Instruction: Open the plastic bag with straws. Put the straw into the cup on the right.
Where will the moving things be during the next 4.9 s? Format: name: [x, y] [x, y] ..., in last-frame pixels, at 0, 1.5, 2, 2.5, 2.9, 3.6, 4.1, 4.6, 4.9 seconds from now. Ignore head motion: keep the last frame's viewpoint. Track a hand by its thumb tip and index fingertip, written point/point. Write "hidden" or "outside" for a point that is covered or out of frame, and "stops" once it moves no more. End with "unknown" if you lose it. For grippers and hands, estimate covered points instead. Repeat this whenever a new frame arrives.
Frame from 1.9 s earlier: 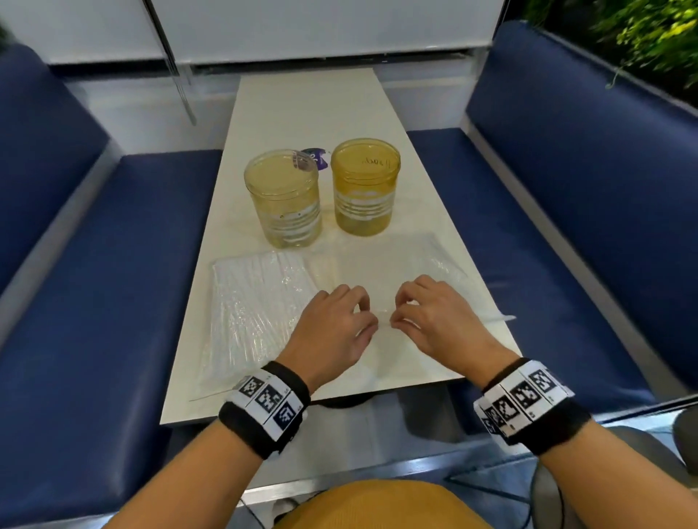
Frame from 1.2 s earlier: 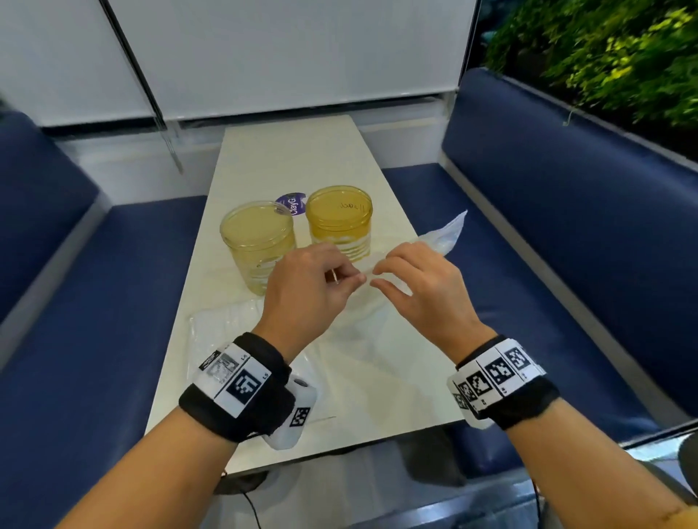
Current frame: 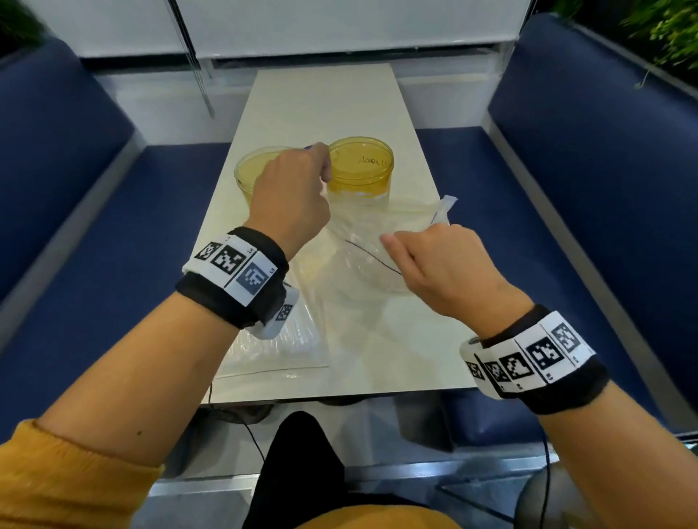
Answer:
clear plastic zip bag: [376, 240] [392, 270] [381, 280] [371, 272] [364, 274] [380, 256] [402, 249] [395, 265] [395, 270]
bunch of clear straws: hidden hidden [372, 165] [389, 14] [360, 112] [338, 140] stops
left hand: [307, 192]/[326, 188] [403, 256]/[388, 191] [381, 200]/[377, 170] [373, 254]/[374, 210] [351, 257]/[369, 221] [349, 227]/[373, 189] [354, 224]/[385, 184] [383, 250]/[384, 192] [406, 248]/[389, 183]
right hand: [382, 243]/[418, 269] [394, 221]/[379, 198] [339, 175]/[346, 183] outside [338, 89]/[338, 94] [378, 166]/[382, 183] [362, 268]/[390, 245] [391, 245]/[380, 222] [388, 210]/[371, 197]

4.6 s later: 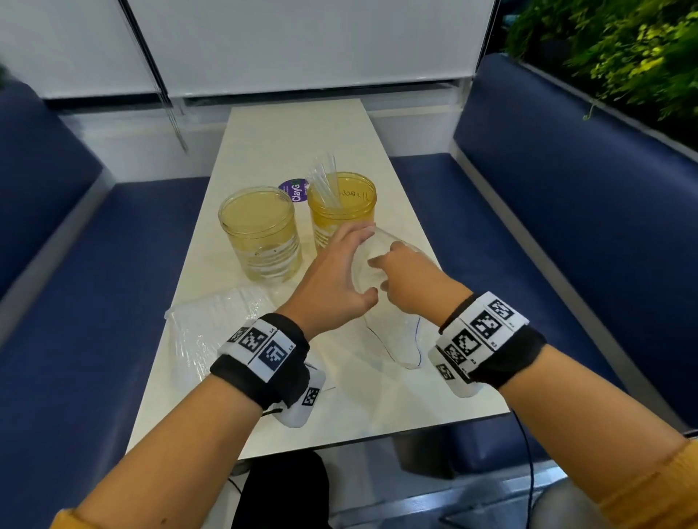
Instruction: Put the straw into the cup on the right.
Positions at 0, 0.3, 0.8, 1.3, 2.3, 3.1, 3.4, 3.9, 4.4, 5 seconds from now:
clear plastic zip bag: [390, 303] [391, 308] [377, 311] [366, 311] [350, 313] [373, 308] [364, 284] [388, 283] [400, 314] [381, 311]
bunch of clear straws: hidden hidden [363, 202] [381, 111] [329, 187] hidden hidden hidden hidden hidden
left hand: [378, 290]/[375, 233] [402, 288]/[380, 225] [373, 225]/[377, 209] [367, 284]/[362, 246] [329, 289]/[352, 254] [348, 264]/[365, 222] [336, 232]/[352, 180] [351, 255]/[365, 205] [392, 294]/[387, 234] [375, 233]/[374, 215]
right hand: [384, 282]/[370, 259] [382, 252]/[363, 239] [327, 223]/[345, 186] [344, 74]/[350, 109] [325, 141]/[331, 145] [361, 211]/[359, 214] [367, 150]/[374, 173] [349, 304]/[380, 286] [402, 291]/[396, 280] [343, 232]/[363, 189]

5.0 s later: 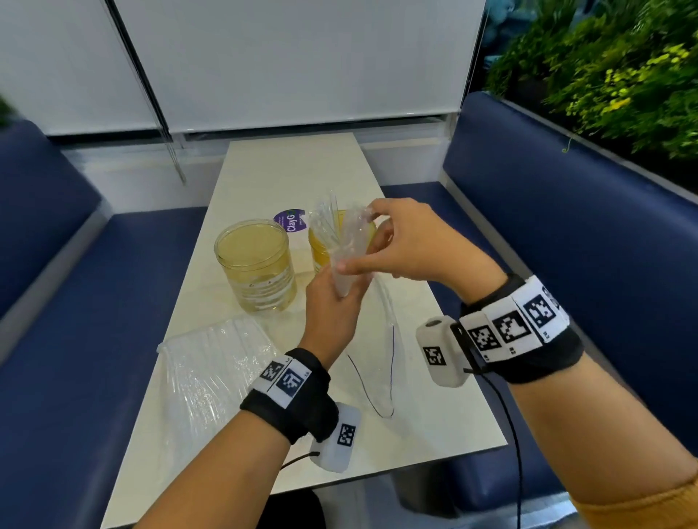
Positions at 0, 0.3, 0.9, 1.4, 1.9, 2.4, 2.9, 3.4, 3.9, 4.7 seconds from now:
clear plastic zip bag: [373, 344] [375, 362] [366, 359] [357, 358] [375, 337] [404, 324] [408, 335] [397, 358] [385, 346] [363, 344]
bunch of clear straws: [349, 251] [347, 238] [350, 153] [332, 224] hidden hidden hidden hidden hidden hidden
bunch of clear straws: hidden hidden hidden hidden hidden hidden hidden hidden [358, 257] [373, 128]
left hand: [366, 267]/[364, 249] [369, 277]/[371, 267] [353, 331]/[358, 297] [344, 330]/[354, 296] [351, 312]/[366, 272] [363, 306]/[388, 263] [386, 319]/[393, 273] [421, 322]/[395, 280] [375, 271]/[381, 255] [369, 304]/[353, 272]
right hand: [334, 269]/[353, 226] [327, 260]/[337, 271] [330, 124]/[333, 134] [323, 196]/[340, 164] [364, 213]/[367, 223] [369, 347]/[395, 330] [408, 337]/[399, 321] [401, 297]/[387, 296] [332, 299]/[340, 233] [353, 106]/[363, 106]

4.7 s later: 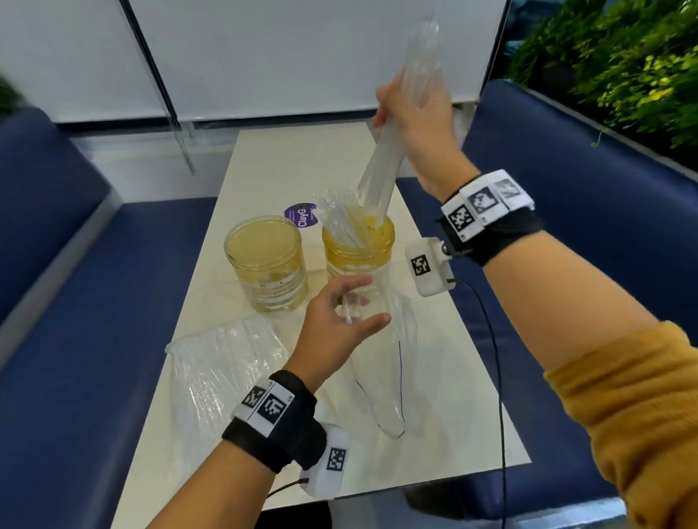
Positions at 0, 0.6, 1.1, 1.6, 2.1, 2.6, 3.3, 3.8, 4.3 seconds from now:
clear plastic zip bag: [382, 358] [373, 353] [374, 348] [403, 334] [438, 335] [431, 348] [394, 358] [388, 356] [358, 355]
bunch of clear straws: [399, 122] [371, 208] hidden hidden hidden hidden hidden hidden hidden
bunch of clear straws: hidden hidden hidden hidden hidden hidden [375, 270] [372, 226] [388, 91]
left hand: [389, 315]/[372, 278] [364, 311]/[362, 278] [360, 299]/[362, 268] [378, 301]/[384, 255] [388, 324]/[417, 279] [416, 346]/[415, 283] [397, 280]/[394, 268] [404, 313]/[375, 279] [372, 313]/[353, 277]
right hand: [378, 97]/[389, 97] [346, 204]/[367, 185] [353, 191]/[358, 160] [394, 222]/[400, 248] [400, 352]/[428, 333] [421, 323]/[418, 299] [354, 301]/[372, 269] [342, 207]/[347, 217] [361, 58]/[370, 61]

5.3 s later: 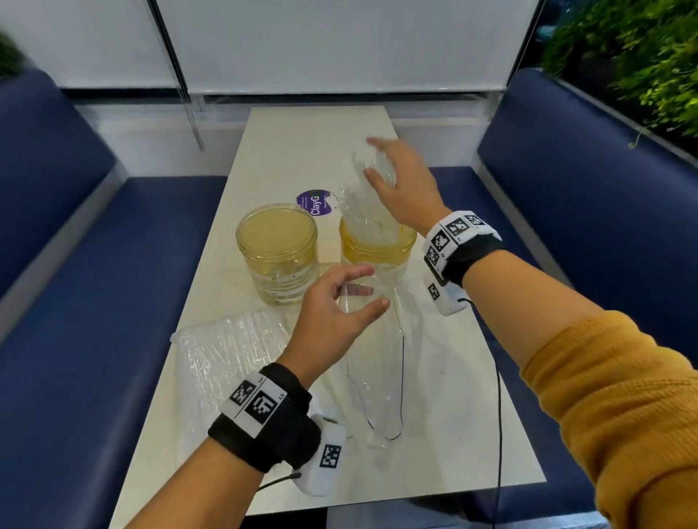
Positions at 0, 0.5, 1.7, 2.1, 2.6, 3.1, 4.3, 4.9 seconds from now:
clear plastic zip bag: [375, 358] [382, 361] [444, 362] [436, 393] [410, 386] [404, 407] [402, 370] [399, 368]
bunch of clear straws: hidden hidden hidden [423, 345] [419, 319] [401, 278] [390, 188] hidden
left hand: [386, 299]/[374, 267] [387, 302]/[376, 272] [406, 343]/[431, 296] [435, 385]/[428, 310] [412, 328]/[408, 318] [419, 328]/[410, 301] [406, 335]/[400, 305] [398, 330]/[392, 302]
right hand: [368, 167]/[372, 141] [366, 199]/[366, 188] [439, 374]/[440, 366] [427, 362]/[425, 352] [440, 289]/[413, 324] [373, 289]/[373, 282] [366, 175]/[385, 157] [374, 179]/[368, 158]

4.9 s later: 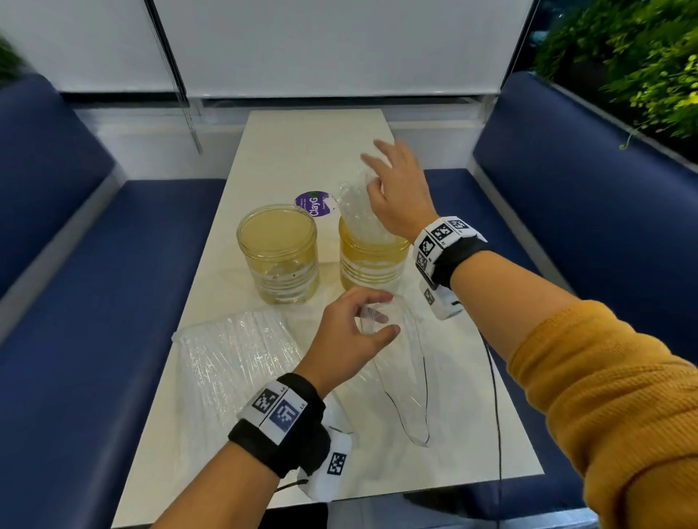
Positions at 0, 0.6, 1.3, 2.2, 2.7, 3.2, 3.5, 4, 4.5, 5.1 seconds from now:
clear plastic zip bag: [399, 362] [411, 364] [419, 345] [418, 367] [412, 364] [399, 353] [402, 352] [392, 367] [388, 376] [424, 353]
bunch of clear straws: hidden hidden hidden [395, 289] [422, 195] [432, 122] [406, 163] [391, 196] hidden hidden
left hand: [398, 325]/[391, 297] [386, 330]/[392, 285] [385, 341]/[403, 290] [400, 301]/[400, 293] [418, 331]/[385, 288] [393, 315]/[375, 283] [389, 310]/[374, 284] [367, 326]/[374, 296] [366, 332]/[376, 306] [387, 330]/[398, 283]
right hand: [373, 178]/[366, 159] [403, 278]/[407, 306] [383, 368]/[411, 346] [361, 319]/[373, 290] [396, 138]/[399, 161] [419, 98]/[426, 84] [388, 137]/[401, 130] [367, 157]/[400, 115] [367, 167]/[369, 146] [396, 290]/[406, 311]

